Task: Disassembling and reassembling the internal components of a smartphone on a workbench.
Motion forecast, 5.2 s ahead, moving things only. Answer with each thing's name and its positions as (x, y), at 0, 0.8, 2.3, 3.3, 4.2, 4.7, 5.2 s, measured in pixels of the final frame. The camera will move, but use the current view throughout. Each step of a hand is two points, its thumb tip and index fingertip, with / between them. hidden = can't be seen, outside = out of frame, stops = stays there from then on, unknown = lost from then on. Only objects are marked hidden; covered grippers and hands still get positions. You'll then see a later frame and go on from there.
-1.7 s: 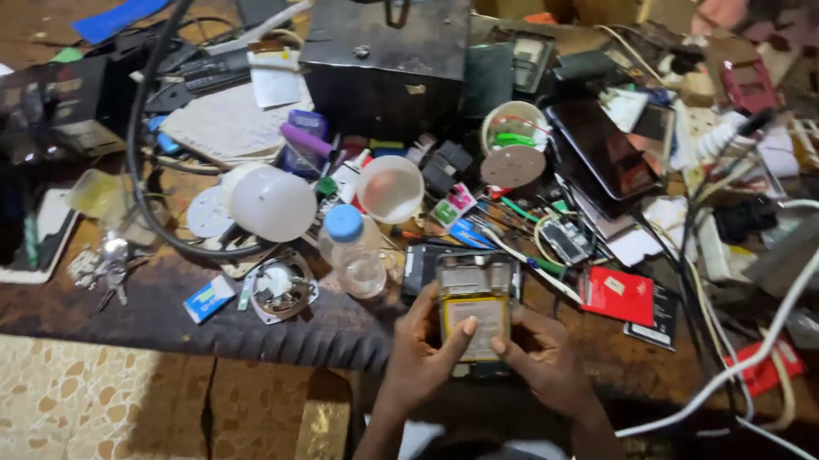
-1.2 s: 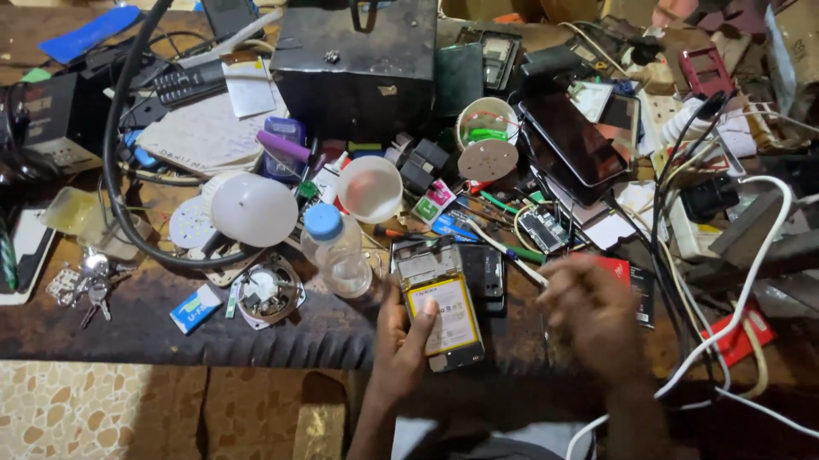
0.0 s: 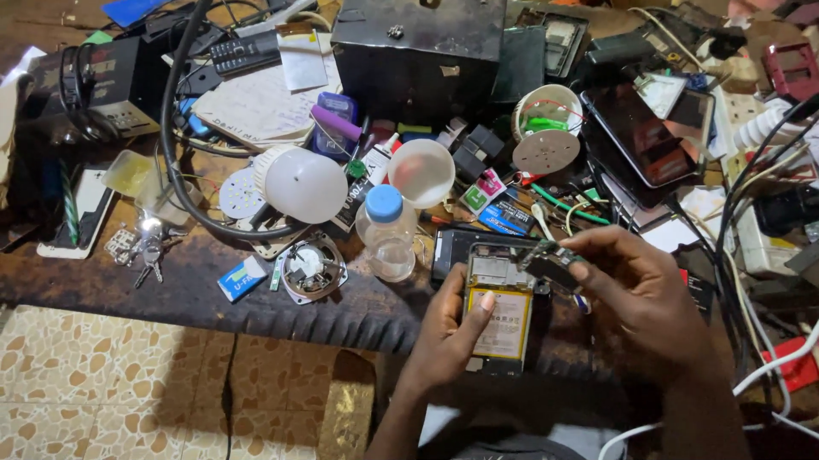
small green and black phone circuit board: (552, 263) (552, 295) (504, 267) (511, 271) (516, 277) stops
right hand: (574, 269)/(564, 249) (555, 281)/(525, 247) (526, 274)/(526, 259) (530, 266)/(517, 268) (550, 275)/(525, 268) (547, 286)/(551, 274) (549, 279)/(552, 265)

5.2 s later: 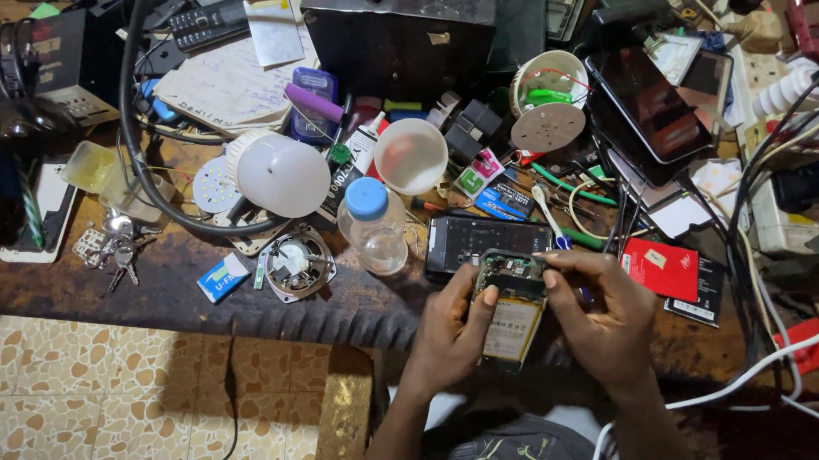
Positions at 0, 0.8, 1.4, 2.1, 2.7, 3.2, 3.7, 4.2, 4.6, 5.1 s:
small green and black phone circuit board: (514, 275) (515, 260) (515, 258) (518, 257) (517, 259) (519, 260) (528, 269) (520, 274) (530, 279) (516, 281)
left hand: (495, 289)/(496, 294) (482, 282)/(476, 253) (486, 282)/(480, 251) (489, 280)/(478, 235) (485, 279)/(488, 243) (492, 282)/(491, 238) (491, 284)/(497, 244) (494, 285)/(493, 238) (500, 292)/(505, 254) (498, 287)/(493, 296)
right hand: (552, 275)/(555, 259) (549, 278)/(548, 248) (549, 273)/(548, 248) (559, 251)/(550, 240) (558, 259)/(551, 245) (556, 264)/(550, 247) (568, 260)/(545, 258) (555, 274)/(556, 262) (560, 262)/(562, 263) (548, 279)/(541, 277)

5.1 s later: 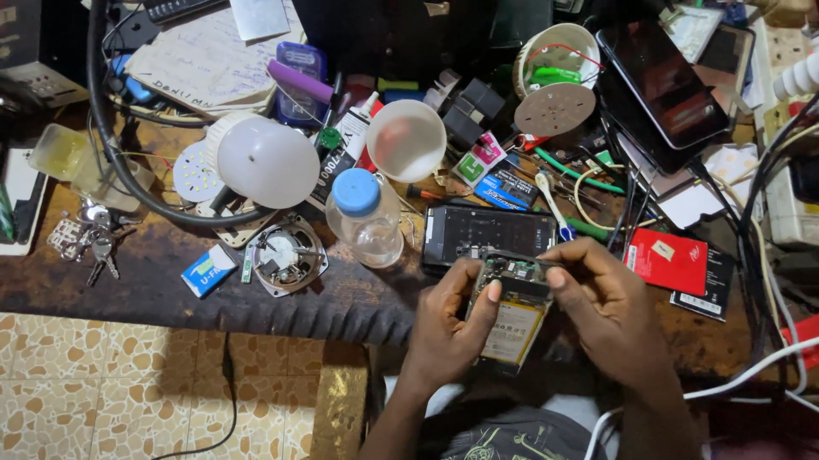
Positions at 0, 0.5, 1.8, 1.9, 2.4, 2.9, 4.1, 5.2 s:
opened smartphone with yellow-edged battery: (509, 317) (516, 317) (526, 319) (528, 320) (517, 313) (513, 313) stops
small green and black phone circuit board: (517, 277) (522, 281) (528, 337) (531, 335) (519, 296) (519, 280) (509, 279) (513, 274)
left hand: (498, 286)/(493, 295) (501, 289)/(503, 289) (482, 326)/(497, 300) (491, 326)/(499, 300) (500, 310)/(495, 292) (499, 291)/(496, 286) (496, 288)/(490, 284) (487, 281)/(489, 288)
right hand: (552, 276)/(544, 273) (555, 284)/(561, 261) (555, 363)/(569, 353) (558, 363)/(576, 351) (558, 297)/(576, 296) (548, 278)/(538, 285) (541, 279)/(555, 242) (539, 270)/(514, 262)

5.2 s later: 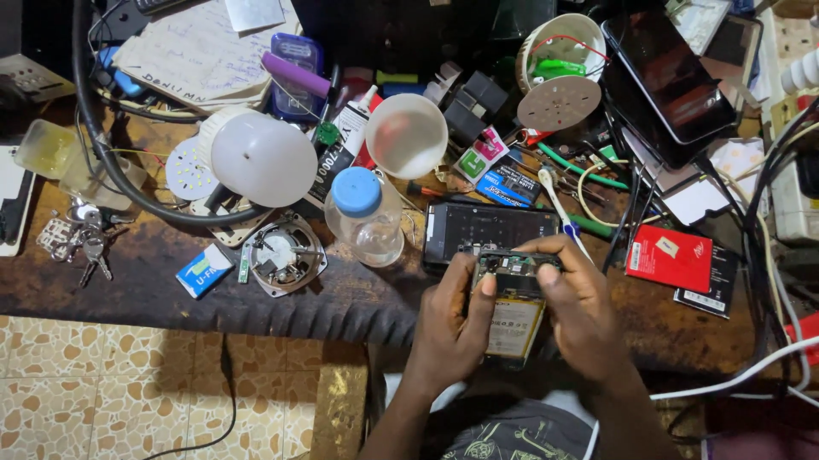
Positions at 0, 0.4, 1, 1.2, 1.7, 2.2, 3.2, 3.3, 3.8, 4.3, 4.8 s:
small green and black phone circuit board: (516, 272) (516, 273) (521, 284) (519, 283) (519, 284) (517, 281) (518, 273) (519, 276) (521, 289) (522, 308) (523, 313)
left hand: (490, 280)/(492, 286) (499, 284)/(494, 285) (505, 296)/(496, 289) (505, 295)/(494, 293) (505, 295)/(496, 292) (500, 291)/(491, 292) (504, 287)/(501, 274) (516, 295)/(489, 286) (523, 311)/(499, 286) (529, 329)/(509, 303) (529, 332)/(512, 308)
right hand: (543, 268)/(517, 259) (553, 267)/(533, 270) (546, 278)/(531, 282) (552, 278)/(531, 280) (546, 283)/(530, 281) (551, 282)/(530, 263) (538, 275)/(562, 239) (555, 282)/(567, 278) (562, 286)/(556, 283) (571, 303)/(566, 311) (561, 311)/(556, 293)

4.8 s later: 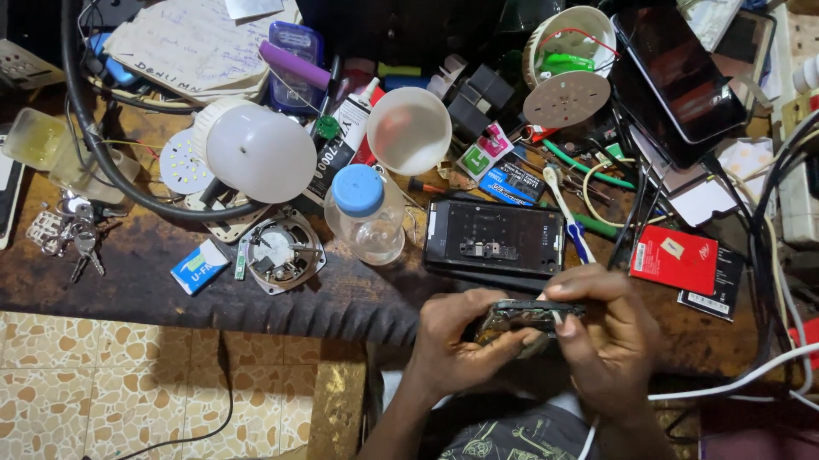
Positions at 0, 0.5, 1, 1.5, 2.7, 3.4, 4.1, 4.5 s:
opened smartphone with yellow-edged battery: (522, 325) (517, 319) (518, 320) (522, 317) (517, 315) (514, 310) (517, 311) (522, 310)
small green and black phone circuit board: (526, 316) (523, 298) (523, 286) (528, 290) (523, 287) (516, 278) (520, 280) (528, 293)
left hand: (531, 335)/(515, 310) (527, 322)/(502, 291) (513, 309)/(504, 273) (519, 319)/(504, 281) (523, 316)/(489, 270) (516, 307)/(485, 258) (519, 308)/(489, 269) (518, 318)/(498, 284)
right hand: (566, 314)/(560, 295) (566, 300)/(557, 280) (556, 287)/(554, 273) (559, 289)/(545, 275) (568, 288)/(573, 276) (561, 293)/(564, 270) (568, 290)/(565, 286) (557, 305)/(572, 294)

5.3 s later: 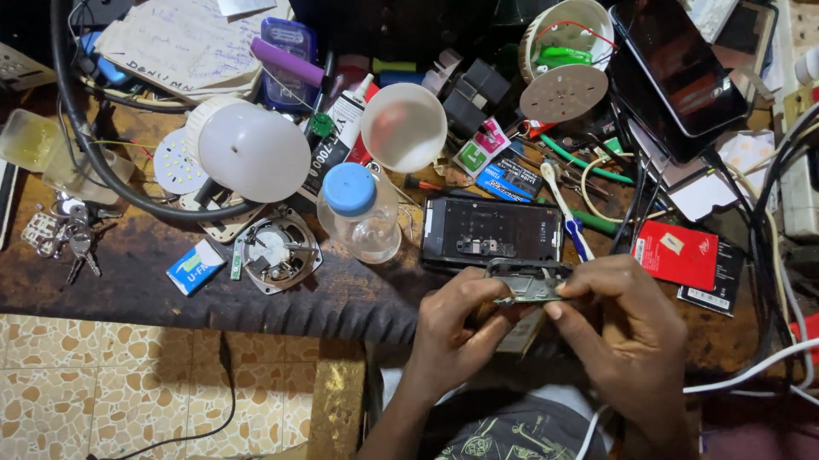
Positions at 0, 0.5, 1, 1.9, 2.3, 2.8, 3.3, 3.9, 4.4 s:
opened smartphone with yellow-edged battery: (522, 305) (519, 307) (519, 307) (513, 311) (513, 311) (511, 307) (520, 308) (527, 306) (523, 284)
small green and black phone circuit board: (529, 293) (527, 292) (528, 288) (518, 277) (520, 272) (517, 269) (526, 264) (536, 258) (529, 228)
left hand: (517, 310)/(505, 295) (506, 310)/(502, 291) (508, 307)/(504, 289) (512, 300)/(496, 254) (505, 295)/(486, 256) (502, 288)/(490, 251) (508, 289)/(503, 242) (509, 275)/(511, 226) (515, 256)/(529, 228)
right hand: (555, 300)/(568, 293) (552, 303)/(554, 274) (550, 299)/(558, 257) (554, 268)/(553, 257) (552, 265)/(537, 258) (550, 261)/(527, 257) (558, 253)/(537, 248) (555, 253)/(542, 242) (552, 227)/(547, 199)

